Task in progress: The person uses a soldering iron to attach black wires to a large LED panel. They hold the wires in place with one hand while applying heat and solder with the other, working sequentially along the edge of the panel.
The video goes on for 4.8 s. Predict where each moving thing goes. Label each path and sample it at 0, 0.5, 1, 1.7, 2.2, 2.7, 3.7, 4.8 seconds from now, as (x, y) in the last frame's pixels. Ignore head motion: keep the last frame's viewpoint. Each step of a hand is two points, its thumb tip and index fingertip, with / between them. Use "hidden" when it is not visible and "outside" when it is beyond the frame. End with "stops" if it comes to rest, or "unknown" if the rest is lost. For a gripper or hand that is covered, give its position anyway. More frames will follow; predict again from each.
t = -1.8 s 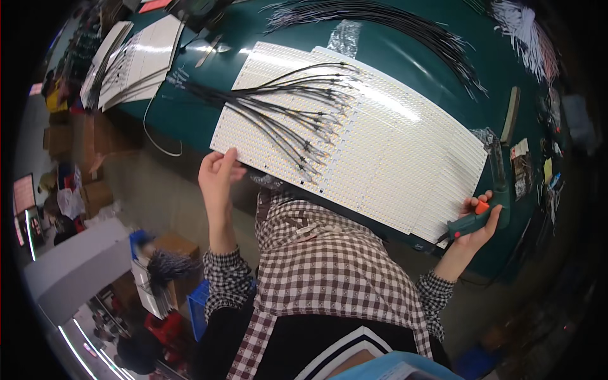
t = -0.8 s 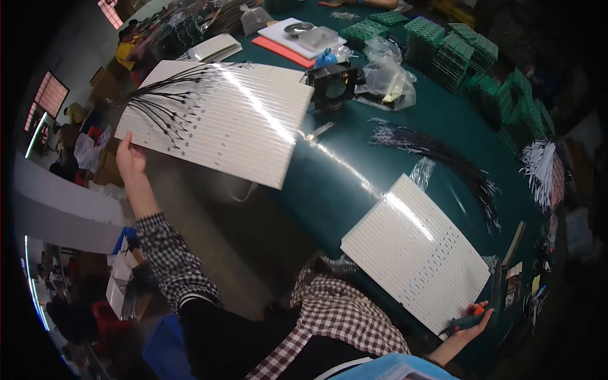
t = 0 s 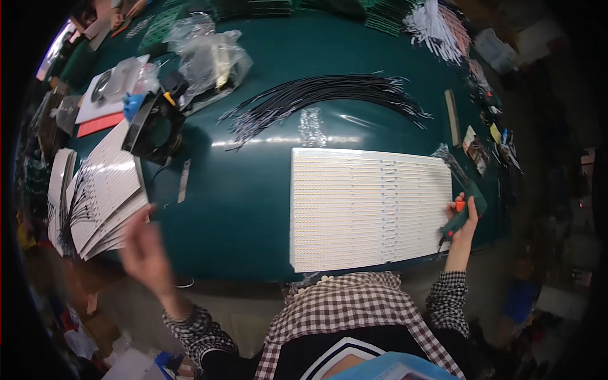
green soldering gun: (472, 193) (482, 202) (483, 207) (481, 213) (480, 205) (487, 204) (500, 182) (464, 194)
small bunch of black wires: hidden (350, 92) (357, 110) (342, 96) (371, 211) (376, 208) stops
black wire: hidden hidden hidden hidden hidden (373, 187) (332, 178) (339, 170)
left hand: (149, 222)/(144, 212) (362, 100)/(367, 91) (360, 116)/(369, 105) (355, 95)/(364, 85) (367, 217)/(376, 207) (370, 193)/(371, 188) (385, 170)/(381, 165) (389, 161)/(385, 157)
right hand: (471, 197)/(461, 194) (480, 211)/(470, 204) (482, 217)/(471, 209) (479, 222)/(469, 213) (480, 212)/(470, 203) (487, 214)/(475, 205) (497, 197)/(489, 179) (458, 208)/(452, 197)

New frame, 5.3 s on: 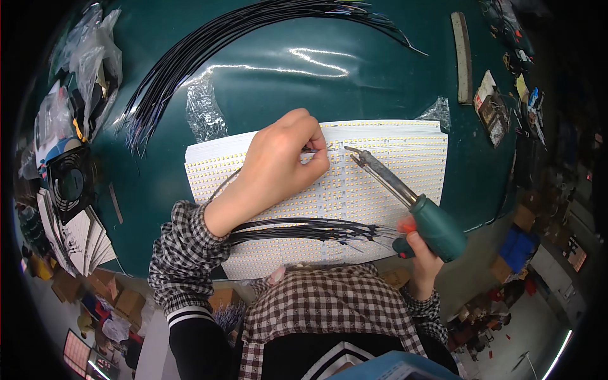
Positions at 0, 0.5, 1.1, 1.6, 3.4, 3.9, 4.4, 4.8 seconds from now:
green soldering gun: (427, 215) (418, 214) (418, 212) (419, 213) (418, 212) (432, 213) (458, 190) (469, 210)
left hand: (320, 153)/(312, 149) (320, 155)/(312, 149) (319, 153)/(313, 149) (318, 152)/(313, 148) (323, 152)/(316, 147) (323, 149)/(318, 146) (318, 214)/(312, 204) (291, 203)/(287, 195)
right hand: (402, 236)/(413, 212) (392, 235)/(406, 214) (391, 234)/(406, 217) (392, 234)/(406, 217) (392, 233)/(405, 216) (411, 233)/(412, 214) (434, 208)/(428, 205) (455, 225)/(451, 206)

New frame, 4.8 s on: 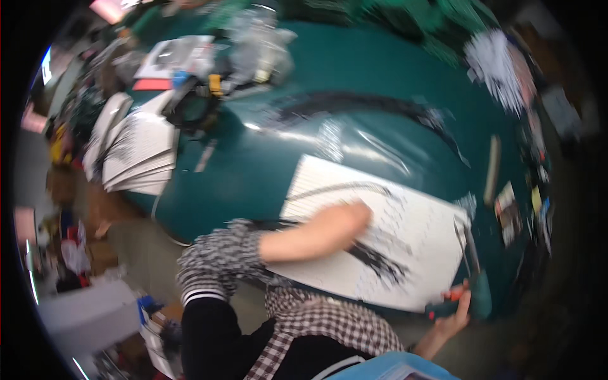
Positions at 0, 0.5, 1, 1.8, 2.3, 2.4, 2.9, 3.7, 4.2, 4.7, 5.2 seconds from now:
green soldering gun: (478, 282) (471, 293) (467, 284) (455, 284) (439, 280) (438, 280) (435, 281) (442, 280) (443, 281) (440, 281) (437, 280)
black wire: hidden (320, 211) (315, 206) (323, 197) (325, 198) (325, 198) (325, 199) (325, 198) (330, 196) stops
left hand: (355, 232)/(355, 225) (384, 236)/(387, 225) (379, 218)/(379, 215) (382, 210)/(381, 206) (383, 213)/(382, 209) stops
right hand: (465, 292)/(463, 281) (459, 303)/(461, 288) (455, 296)/(458, 279) (439, 295)/(442, 280) (421, 290)/(425, 280) (418, 291)/(424, 282) (409, 294)/(426, 280) (424, 291)/(427, 279) (423, 292)/(430, 278) (422, 292)/(425, 281) (420, 289)/(420, 287)

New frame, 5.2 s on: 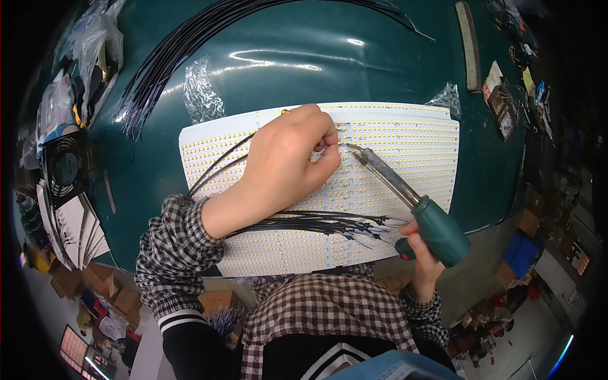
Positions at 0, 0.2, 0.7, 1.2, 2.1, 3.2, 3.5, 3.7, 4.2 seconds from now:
green soldering gun: (430, 214) (429, 213) (436, 215) (446, 218) (460, 224) (457, 221) (449, 223) (445, 223) (434, 225)
black wire: (241, 158) (242, 157) (241, 157) (238, 161) (239, 145) stops
black wire: hidden hidden hidden hidden hidden (327, 167) (312, 158) (314, 162) (314, 163)
left hand: (328, 147)/(323, 143) (327, 145)/(322, 141) (327, 145)/(323, 141) (327, 149)/(326, 141) (333, 209)/(330, 205) (323, 172)/(318, 166) (319, 157)/(316, 154) (326, 159)/(322, 155) (323, 159)/(321, 156)
right hand: (410, 234)/(410, 224) (409, 233)/(410, 224) (415, 236)/(415, 219) (427, 239)/(428, 215) (440, 243)/(445, 212) (437, 240)/(441, 217) (429, 242)/(433, 214) (426, 242)/(429, 215) (411, 245)/(415, 224)

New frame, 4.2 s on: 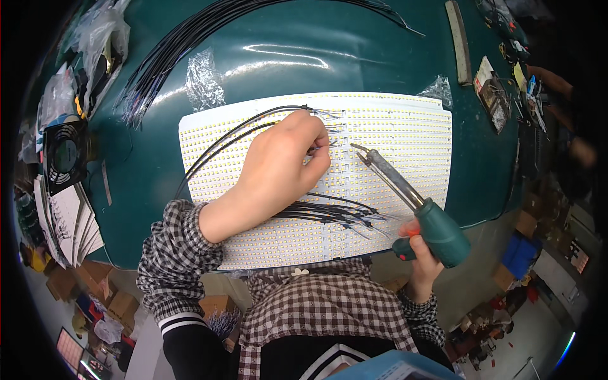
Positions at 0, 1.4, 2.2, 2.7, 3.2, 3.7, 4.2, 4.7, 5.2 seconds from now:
green soldering gun: (433, 217) (428, 213) (434, 212) (430, 212) (426, 213) (426, 213) (436, 214) (454, 219) (452, 221)
black wire: (311, 152) (312, 152) (313, 149) (314, 147) (314, 148) (314, 148) (313, 146) (256, 163) (256, 163)
black wire: (312, 195) (312, 195) (312, 195) (312, 195) (312, 195) (312, 195) (312, 195) (334, 192) (263, 177)
left hand: (320, 149)/(317, 145) (320, 148)/(317, 144) (327, 148)/(326, 143) (327, 147)/(324, 142) (327, 148)/(323, 143) (326, 148)/(322, 143) (325, 148)/(322, 142) (325, 192)/(324, 186) (347, 181)/(347, 172)
right hand: (411, 238)/(414, 217) (408, 233)/(408, 221) (413, 232)/(417, 208) (410, 232)/(410, 218) (399, 234)/(412, 216) (398, 234)/(409, 216) (414, 235)/(413, 218) (433, 239)/(439, 212) (433, 241)/(437, 214)

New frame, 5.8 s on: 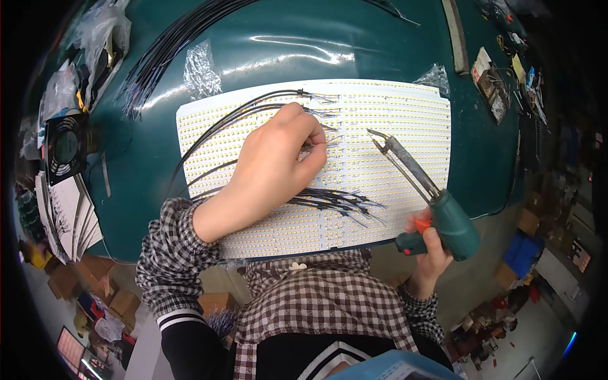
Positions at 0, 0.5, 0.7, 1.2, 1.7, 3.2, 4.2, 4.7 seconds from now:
green soldering gun: (446, 209) (435, 214) (431, 214) (426, 213) (424, 214) (429, 219) (425, 216) (438, 218)
right hand: (426, 229)/(430, 203) (412, 235)/(418, 212) (409, 235)/(412, 214) (399, 235)/(408, 218) (397, 236)/(412, 215) (403, 239)/(410, 220) (396, 238)/(408, 220) (416, 237)/(415, 220)

